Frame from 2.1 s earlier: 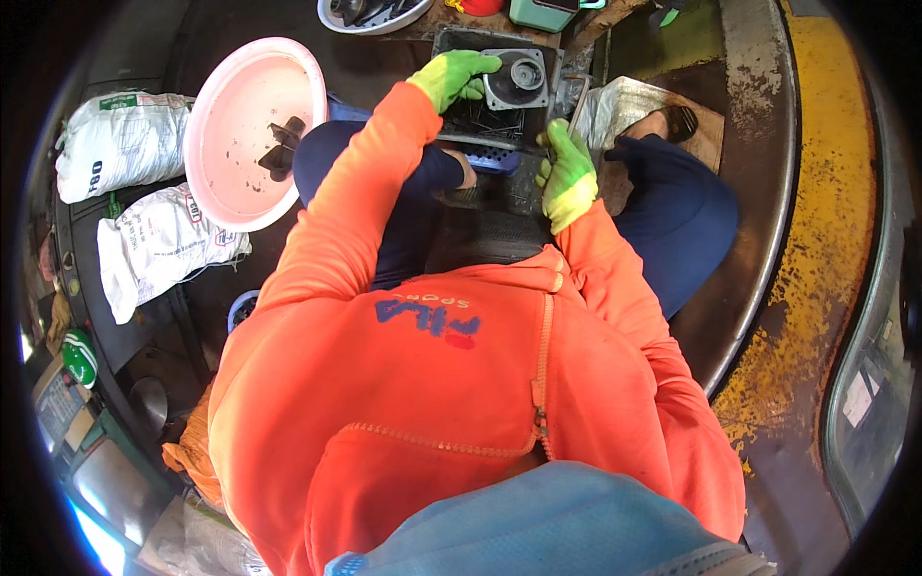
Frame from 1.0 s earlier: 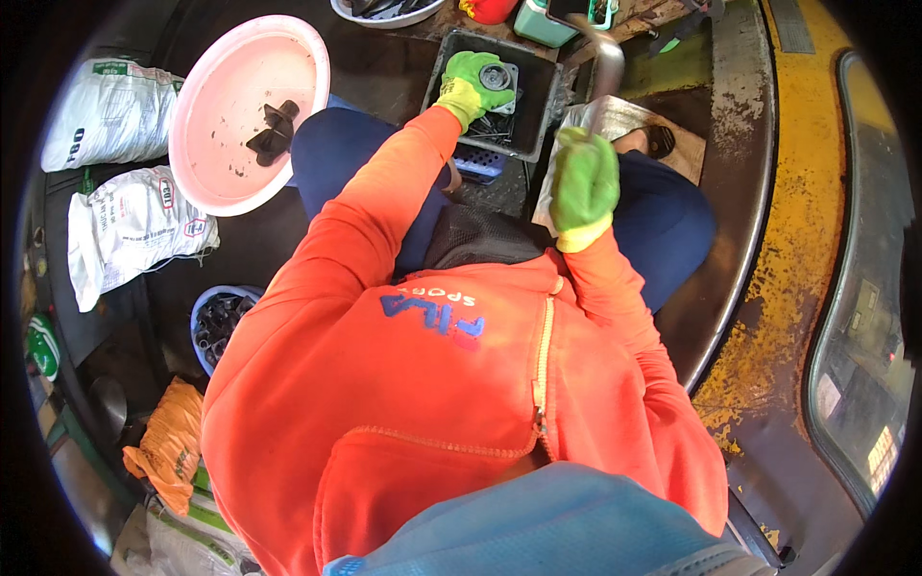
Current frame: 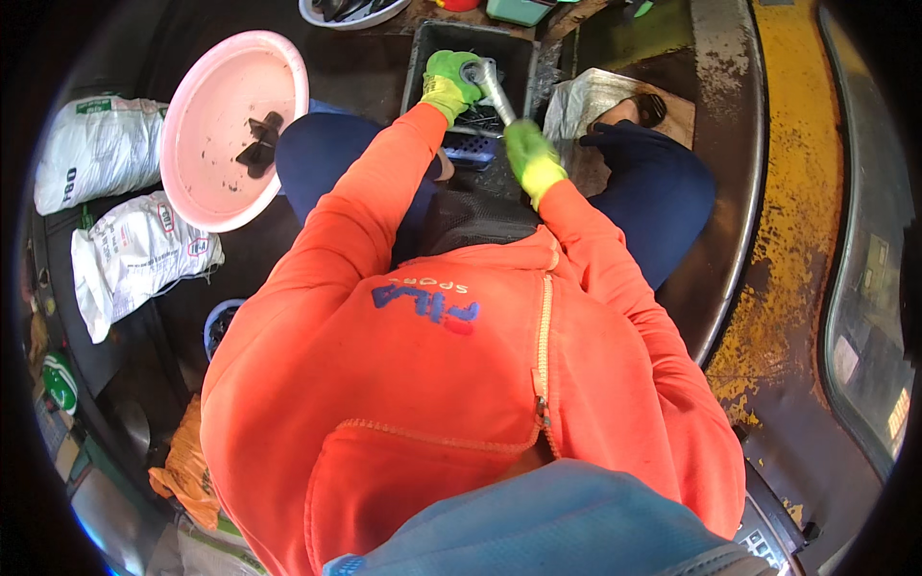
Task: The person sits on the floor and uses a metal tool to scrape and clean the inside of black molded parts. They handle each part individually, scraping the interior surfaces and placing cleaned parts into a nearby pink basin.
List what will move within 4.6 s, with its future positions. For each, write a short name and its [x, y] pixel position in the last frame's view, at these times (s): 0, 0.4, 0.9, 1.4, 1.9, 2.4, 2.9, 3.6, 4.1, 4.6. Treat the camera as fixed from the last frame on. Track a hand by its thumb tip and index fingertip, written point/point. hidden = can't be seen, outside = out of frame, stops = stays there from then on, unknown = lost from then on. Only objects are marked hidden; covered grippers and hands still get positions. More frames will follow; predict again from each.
bent metal rod tool: [497, 94] [555, 55] [495, 86] [501, 81] [498, 85] [519, 70] [499, 93] [510, 85] [501, 84] [519, 67]
black square horn-shaped molded part: [474, 75] [471, 58] [481, 67] [481, 60] [473, 67] [459, 61] [476, 73] [489, 60] [467, 64] [461, 61]
left hand: [484, 93]/[475, 71] [472, 51]/[471, 46] [490, 65]/[496, 47] [495, 69]/[502, 42] [497, 73]/[493, 39] [492, 71]/[493, 51] [501, 82]/[502, 60] [495, 63]/[501, 52] [479, 53]/[485, 41] [482, 55]/[480, 38]
right hand: [518, 127]/[515, 134] [543, 117]/[539, 107] [522, 132]/[520, 98] [521, 125]/[520, 106] [529, 131]/[524, 115] [530, 131]/[517, 118] [527, 137]/[522, 130] [531, 137]/[525, 129] [525, 132]/[523, 122] [543, 131]/[541, 112]

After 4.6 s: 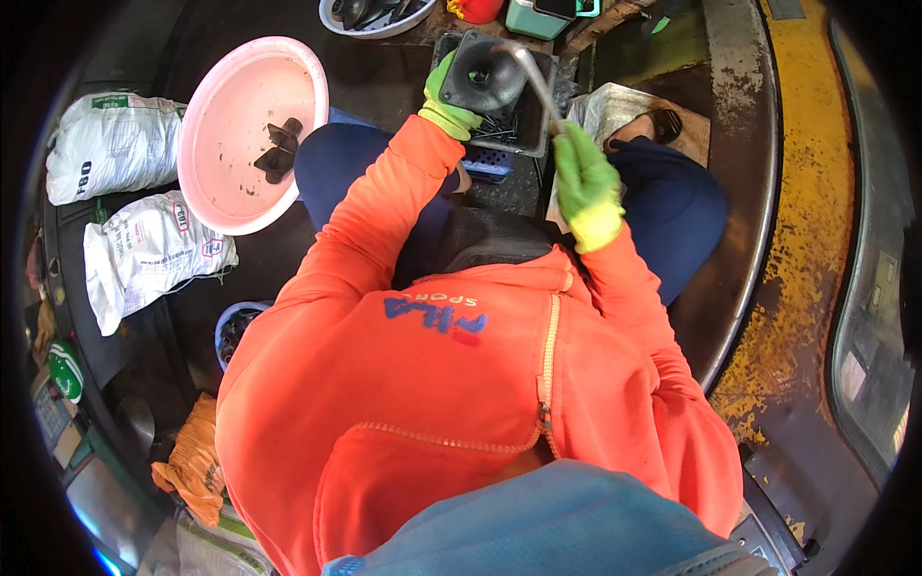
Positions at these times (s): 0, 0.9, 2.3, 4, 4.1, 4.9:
bent metal rod tool: [539, 84] [518, 93] [512, 101] [553, 89] [589, 92] [541, 87]
left hand: [502, 69]/[500, 52] [499, 71]/[499, 57] [515, 82]/[510, 55] [500, 77]/[498, 49] stops
right hand: [562, 148]/[560, 130] [547, 156]/[533, 145] [534, 153]/[516, 155] [553, 164]/[532, 153] [563, 166]/[542, 151] [541, 156]/[526, 148]

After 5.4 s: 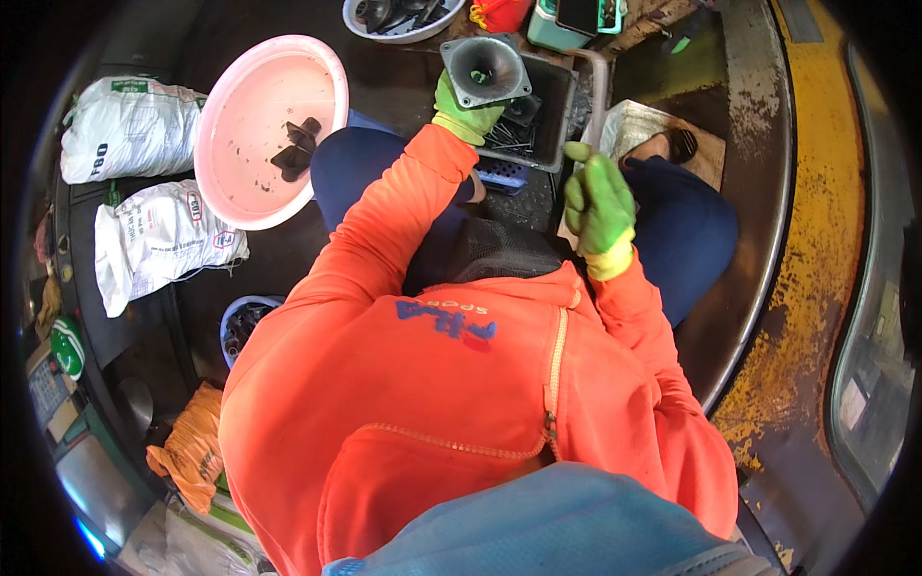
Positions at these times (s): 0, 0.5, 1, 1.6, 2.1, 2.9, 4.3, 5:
bent metal rod tool: [599, 89] [620, 123] [609, 125] [614, 131] [592, 88] [539, 118] [550, 100] [537, 118]
black square horn-shaped molded part: [484, 72] outside hidden hidden hidden hidden hidden hidden
black square horn-shaped molded part: hidden hidden hidden [519, 91] [543, 121] [519, 95] [511, 84] [517, 92]
left hand: [515, 84]/[506, 58] outside [461, 27]/[451, 20] [506, 73]/[503, 71] [543, 143]/[544, 78] [537, 106]/[523, 85] [499, 68]/[525, 64] [513, 73]/[537, 74]
right hand: [598, 163]/[568, 155] [622, 175]/[592, 167] [611, 174]/[584, 170] [598, 169]/[586, 172] [571, 125]/[564, 124] [546, 155]/[539, 172] [569, 155]/[563, 142] [555, 162]/[548, 152]

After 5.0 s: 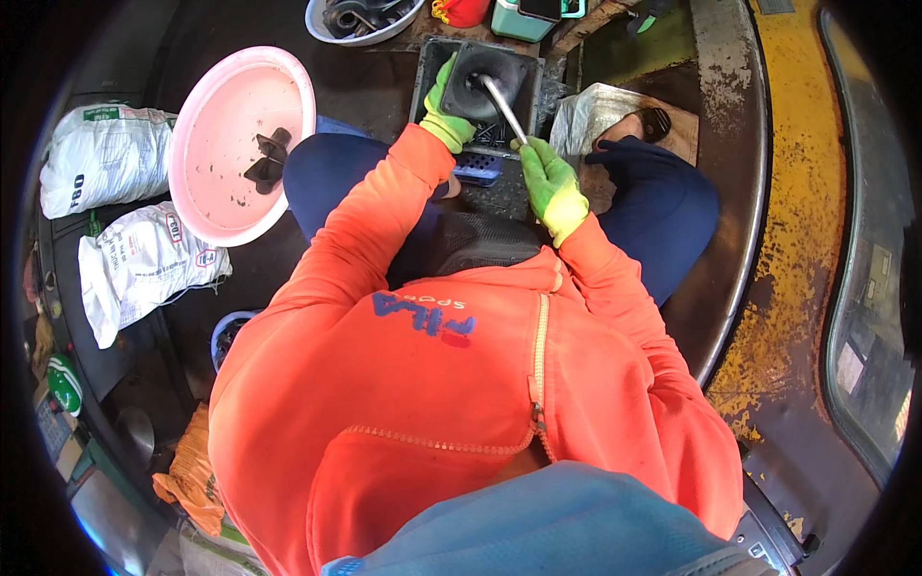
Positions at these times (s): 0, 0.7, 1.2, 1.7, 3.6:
bent metal rod tool: [504, 108] [534, 88] [557, 81] [494, 114] [508, 98]
black square horn-shaped molded part: [483, 84] [466, 80] [469, 80] [476, 89] [455, 72]
left hand: [478, 65]/[501, 64] [489, 77]/[493, 62] [469, 66]/[486, 52] [484, 80]/[494, 62] [454, 62]/[462, 52]
right hand: [526, 150]/[518, 141] [549, 152]/[546, 128] [545, 155]/[545, 131] [520, 156]/[518, 145] [522, 154]/[505, 147]

